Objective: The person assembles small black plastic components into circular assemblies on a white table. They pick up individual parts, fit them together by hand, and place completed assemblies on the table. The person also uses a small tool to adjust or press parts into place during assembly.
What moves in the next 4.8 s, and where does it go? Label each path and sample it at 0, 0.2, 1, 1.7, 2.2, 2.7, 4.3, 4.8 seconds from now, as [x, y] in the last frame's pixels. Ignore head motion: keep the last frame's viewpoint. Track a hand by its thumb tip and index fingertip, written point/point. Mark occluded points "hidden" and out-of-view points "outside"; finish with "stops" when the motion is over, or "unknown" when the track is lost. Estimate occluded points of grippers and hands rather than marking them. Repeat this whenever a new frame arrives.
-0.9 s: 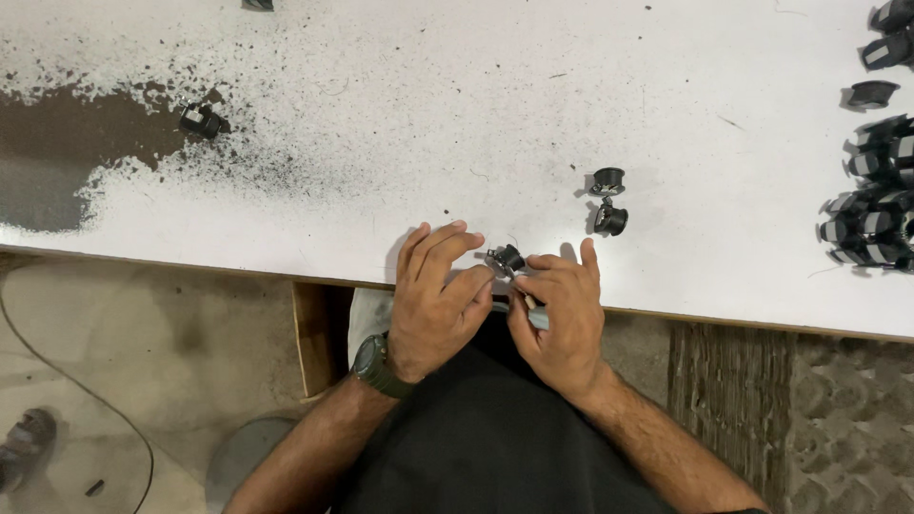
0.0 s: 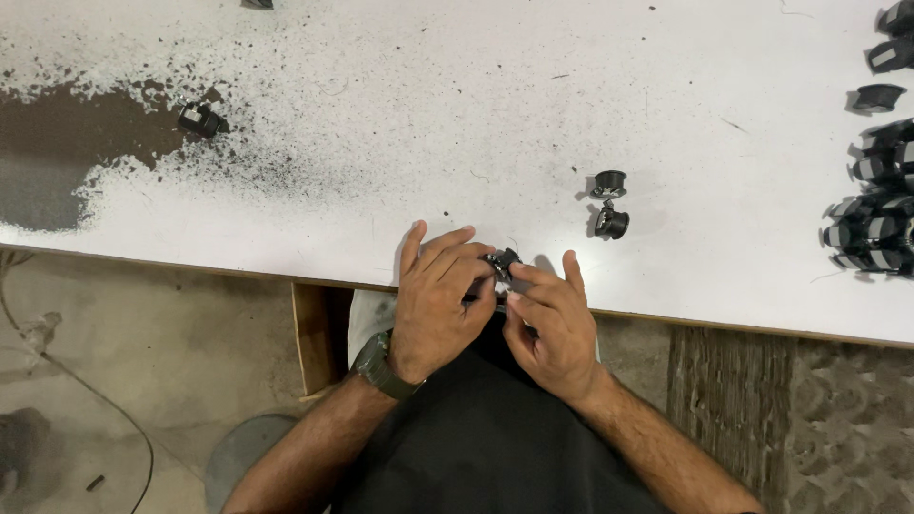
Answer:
black plastic bobbin with wire leads: [503, 263] [503, 264] [507, 266] [502, 272] [521, 273] [518, 272] hidden hidden
small cream-handled tool: hidden hidden [530, 242] [528, 248] [535, 316] [533, 313] hidden hidden
left hand: [486, 280]/[488, 276] [486, 281]/[490, 275] [480, 273]/[485, 261] [483, 270]/[483, 262] [498, 283]/[488, 286] [498, 289]/[490, 289] [256, 298]/[259, 287] [225, 307]/[232, 298]
right hand: [511, 301]/[513, 299] [512, 295]/[510, 292] [506, 286]/[515, 252] [505, 295]/[516, 266] [519, 305]/[526, 294] [519, 303]/[521, 292] unknown

